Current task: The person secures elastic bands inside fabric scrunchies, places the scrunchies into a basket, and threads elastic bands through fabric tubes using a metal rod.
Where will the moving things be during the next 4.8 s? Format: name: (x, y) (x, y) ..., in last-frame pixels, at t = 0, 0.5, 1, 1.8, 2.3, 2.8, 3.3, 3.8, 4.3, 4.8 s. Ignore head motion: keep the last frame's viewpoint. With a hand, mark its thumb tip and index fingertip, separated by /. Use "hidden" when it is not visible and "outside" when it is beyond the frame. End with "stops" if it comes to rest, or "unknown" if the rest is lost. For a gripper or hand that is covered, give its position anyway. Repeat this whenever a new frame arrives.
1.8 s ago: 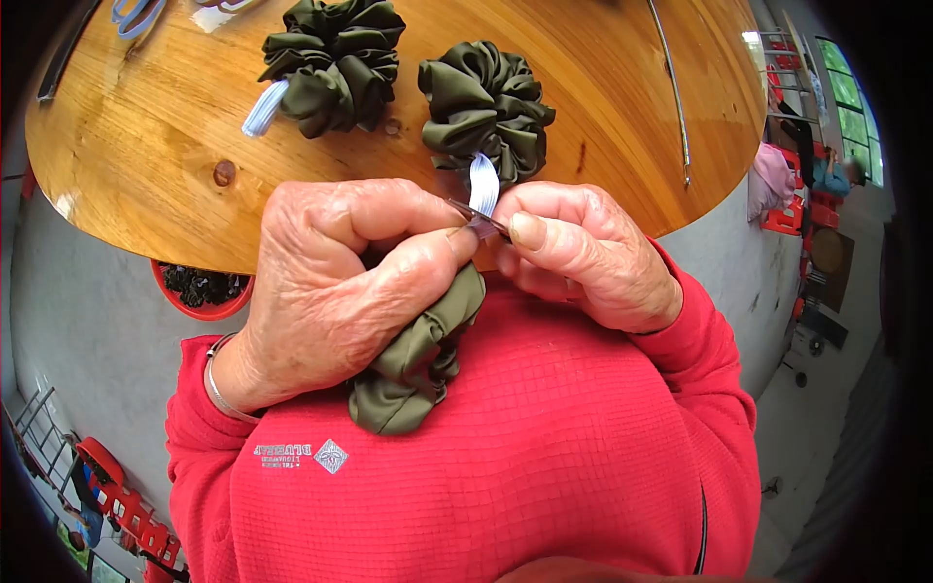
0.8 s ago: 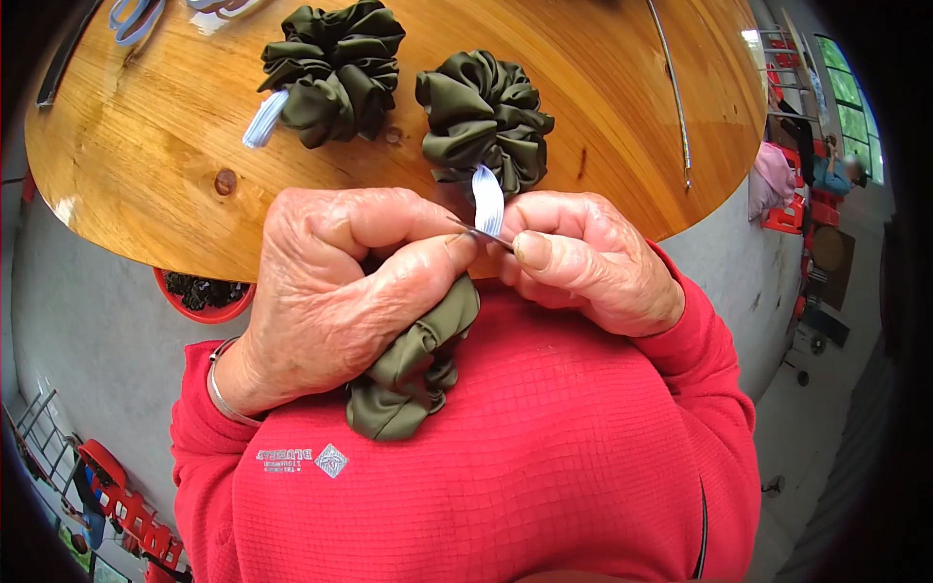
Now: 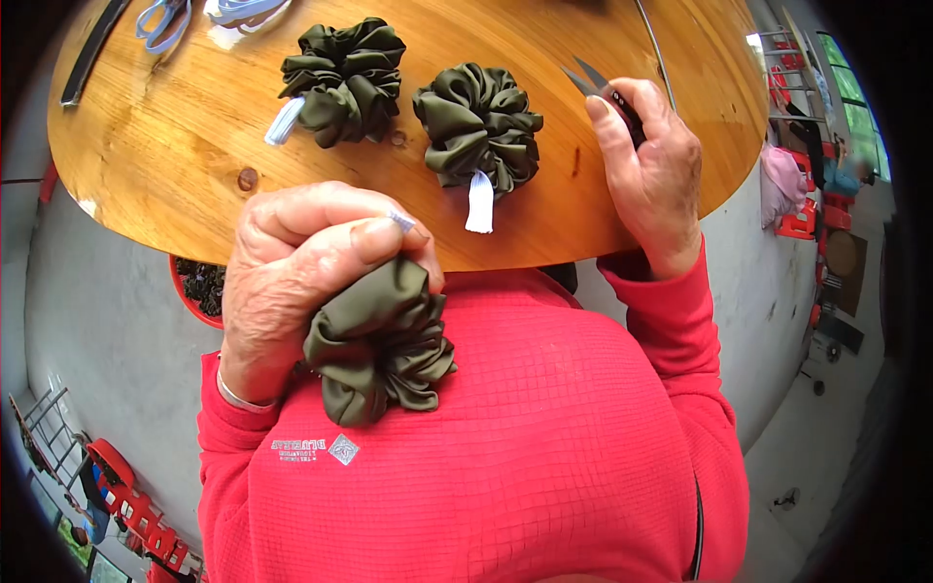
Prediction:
olive green scrunchie with elastic: (379, 341) (373, 354) (361, 351) (397, 384) (404, 372) (388, 344) (384, 343) (397, 360) (424, 396) (433, 390)
olive green scrunchie with elastic: (477, 128) (480, 130) (504, 126) (476, 206) (463, 196) (471, 211) (473, 200) (522, 42) stops
black thread snips: (615, 105) (633, 128) stops
left hand: (377, 228)/(405, 240) (396, 235)/(416, 242) (371, 234)/(393, 249) (438, 269)/(436, 239) (442, 241)/(437, 239) (409, 210)/(413, 212) (415, 216)/(415, 193) (429, 239)/(398, 150) (485, 307)/(484, 204) (430, 334)/(454, 293)
right hand: (592, 106)/(607, 89) (514, 194)/(525, 124) (555, 174)/(530, 106) (522, 251)/(498, 188) (495, 249)/(492, 190) (510, 254)/(497, 203) (510, 253)/(510, 194) (516, 263)/(521, 190) (492, 295)/(495, 304) (533, 280)/(525, 305)

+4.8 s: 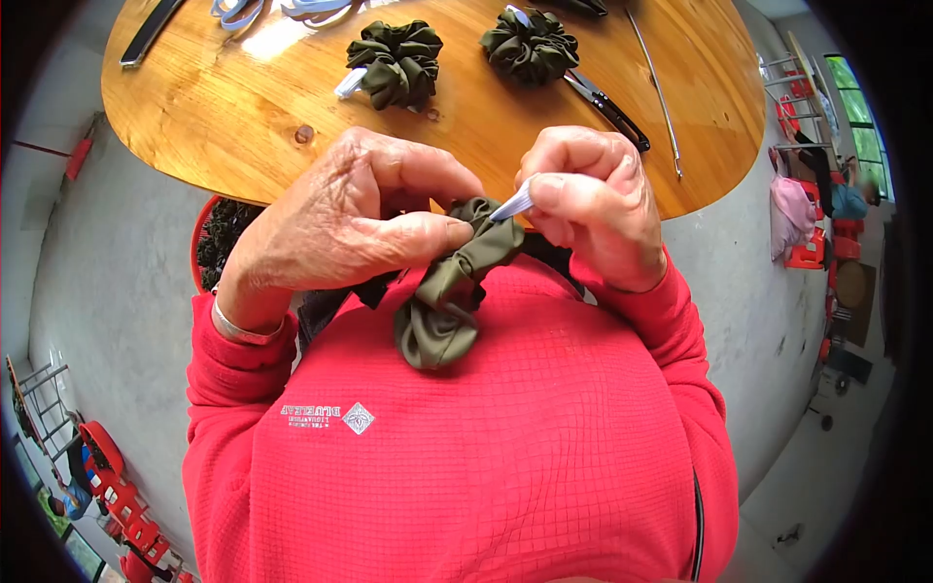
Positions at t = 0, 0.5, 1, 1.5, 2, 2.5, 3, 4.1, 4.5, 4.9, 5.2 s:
olive green scrunchie with elastic: (452, 289) (480, 260) (472, 262) (467, 270) (462, 173) (443, 142) (423, 202) (439, 243) (414, 240) (406, 202) (406, 204)
black binder clip: (372, 289) (375, 252) (416, 271) (398, 268) (430, 217) (447, 202) (525, 187) (517, 184) (558, 136) (521, 114) (529, 119)
left hand: (454, 235)/(474, 212) (463, 173)/(480, 174) (467, 221)/(485, 194) (466, 220)/(476, 218) (434, 95)/(460, 110) (422, 86)/(443, 99) (418, 114)/(439, 130) (417, 164)/(460, 195) (410, 157)/(431, 204) (381, 143)/(409, 155) (381, 137)/(410, 151)
right hand: (536, 181)/(531, 207) (522, 158)/(522, 180) (511, 196)/(505, 197) (539, 130)/(529, 155) (559, 179)/(576, 133) (448, 266)/(467, 159) (525, 150)/(497, 134) (525, 144)/(495, 136) (588, 78)/(521, 79) (533, 107)/(521, 77) (539, 117)/(508, 71)

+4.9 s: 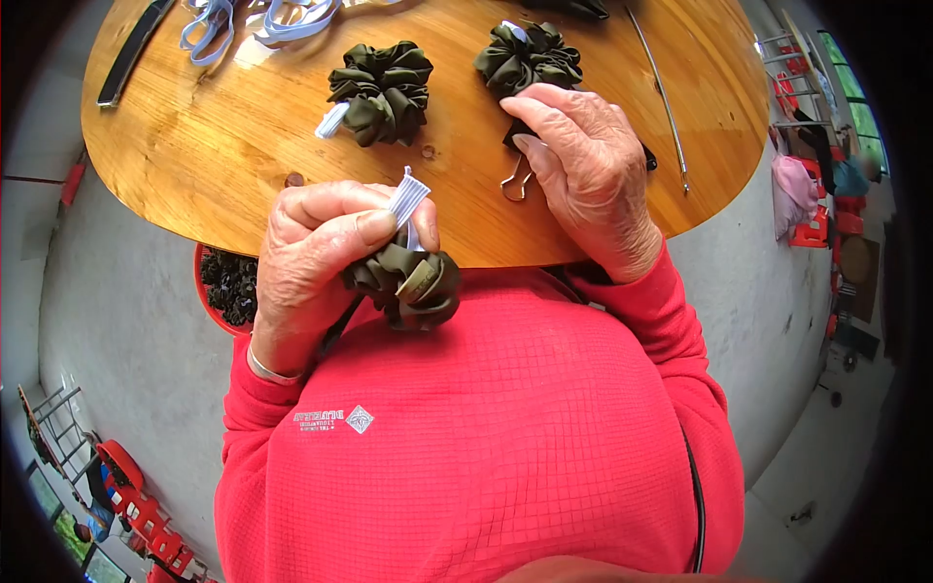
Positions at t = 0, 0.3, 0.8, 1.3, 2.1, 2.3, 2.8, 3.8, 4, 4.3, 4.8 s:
olive green scrunchie with elastic: (408, 283) (408, 282) (461, 316) (437, 356) (411, 372) (434, 380) (457, 344) (460, 287) (442, 346) (436, 382) (437, 372)
left hand: (376, 219)/(407, 229) (374, 210)/(407, 222) (455, 265)/(473, 265) (387, 351)/(431, 342) (426, 291)/(436, 321) (451, 314)/(453, 335) (472, 274)/(479, 291) (448, 292)/(462, 271) (439, 333)/(465, 336) (456, 319)/(465, 329) (469, 325)/(470, 325)
right hand: (536, 140)/(522, 110) (542, 149)/(508, 104) (486, 245)/(464, 223) (488, 300)/(481, 294) (474, 358)/(464, 357) (544, 317)/(514, 306) (485, 294)/(496, 280) (507, 261)/(501, 263) (502, 288)/(507, 291) (521, 349)/(534, 352) (476, 316)/(475, 305)

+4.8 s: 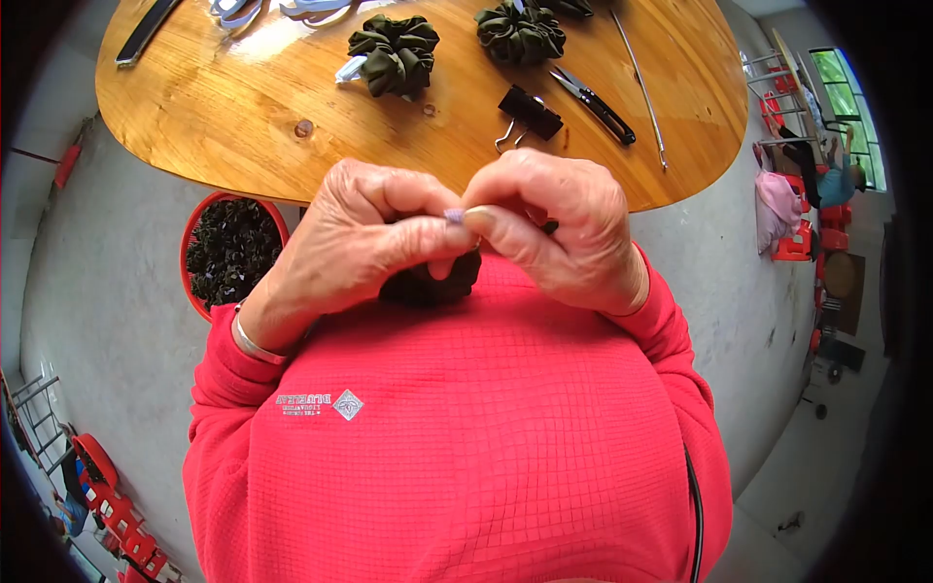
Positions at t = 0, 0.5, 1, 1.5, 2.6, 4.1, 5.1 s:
olive green scrunchie with elastic: (433, 280) (425, 268) (424, 273) (426, 277) (430, 249) (430, 203) (433, 245)
left hand: (467, 228)/(467, 236) (448, 203)/(459, 213) (430, 215)/(442, 210) (434, 251)/(440, 240) (423, 199)/(446, 178) (416, 164)/(428, 145) (429, 190)/(444, 174)
right hand: (474, 222)/(474, 204) (469, 248)/(486, 246) (472, 245)/(476, 206) (470, 251)/(472, 225) (452, 221)/(470, 217) (461, 166)/(447, 162) (458, 188)/(452, 189)

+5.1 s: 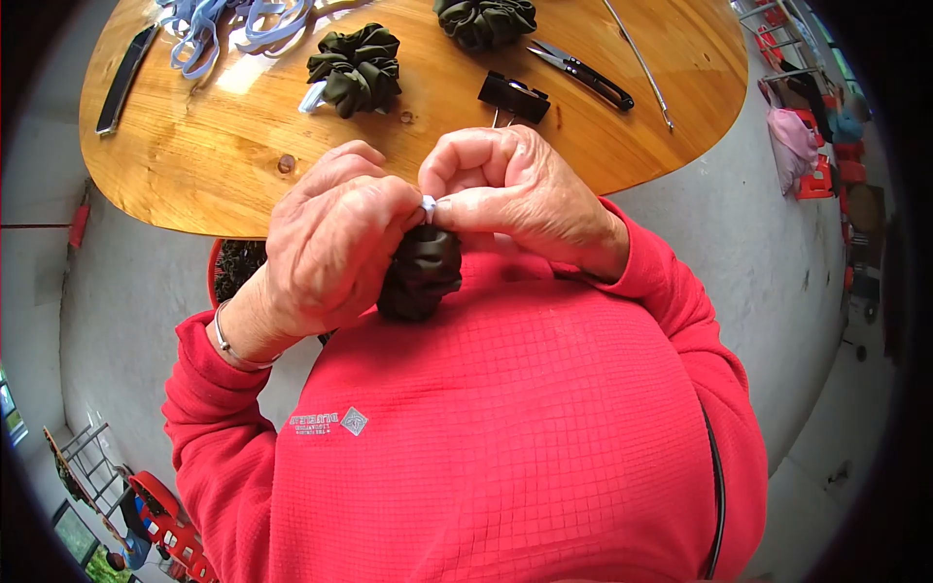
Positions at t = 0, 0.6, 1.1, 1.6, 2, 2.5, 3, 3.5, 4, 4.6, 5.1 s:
olive green scrunchie with elastic: (421, 273) (422, 244) (424, 230) (377, 216) (390, 180) (381, 204) (308, 42) hidden hidden (237, 323) (278, 366)
olive green scrunchie with elastic: (484, 17) (484, 17) (484, 17) (484, 17) (484, 17) (484, 17) (484, 17) (460, 28) outside (324, 346) (331, 374)
olive green scrunchie with elastic: (356, 69) (356, 69) (356, 69) (356, 69) (356, 69) (356, 69) (356, 69) hidden hidden (263, 340) (317, 387)
left hand: (409, 214)/(417, 198) (411, 199)/(411, 186) (391, 206)/(397, 171) (310, 185)/(298, 181) (280, 161)/(307, 128) (426, 229)/(385, 133) (321, 46)/outside (375, 95)/(358, 52) (315, 54)/(267, 26) (256, 398)/(235, 262) (305, 392)/(292, 328)
right hand: (436, 207)/(431, 210) (457, 187)/(451, 184) (463, 179)/(458, 174) (511, 185)/(496, 183) (467, 160)/(453, 165) (448, 210)/(446, 193) (488, 126)/(493, 108) (483, 37)/outside (500, 14)/outside (368, 326)/(306, 337) (362, 380)/(294, 385)

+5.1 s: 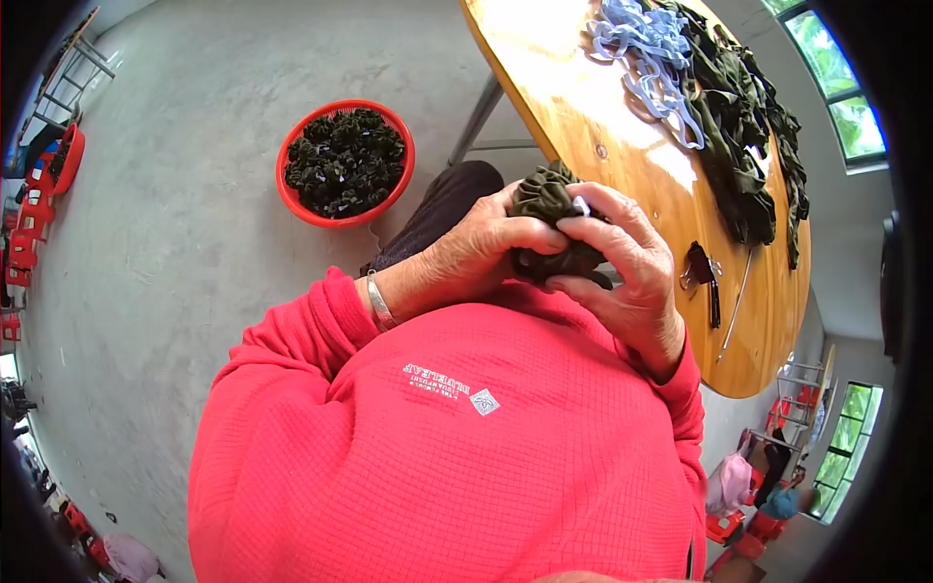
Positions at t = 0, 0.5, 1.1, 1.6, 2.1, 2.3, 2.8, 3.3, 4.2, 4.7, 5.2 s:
olive green scrunchie with elastic: (545, 204) (349, 180) hidden hidden hidden hidden hidden hidden hidden hidden hidden
olive green scrunchie with elastic: (577, 251) (354, 195) hidden hidden hidden hidden hidden hidden hidden hidden hidden
olive green scrunchie with elastic: (539, 245) (344, 190) hidden hidden hidden hidden hidden hidden hidden hidden hidden
loose pale blue elastic strip: (375, 238) (375, 238) (375, 238) (375, 238) (375, 238) (375, 238) (348, 228) (362, 207) (368, 207) (372, 207) (354, 105)
left hand: (550, 236)/(577, 206) (349, 187)/(347, 175) (386, 156)/(388, 136) (386, 183)/(391, 167) (389, 183)/(388, 173) (389, 214)/(385, 202) (363, 275)/(360, 285) (385, 246)/(378, 246) (393, 270)/(386, 276) (390, 235)/(385, 247) (359, 152)/(367, 154)
right hand: (561, 279)/(570, 224) (567, 147)/(572, 104) (535, 89)/(553, 69) (560, 101)/(583, 74) (555, 93)/(568, 72) (541, 81)/(555, 66) (517, 71)/(540, 54) (465, 25)/(513, 2) unknown

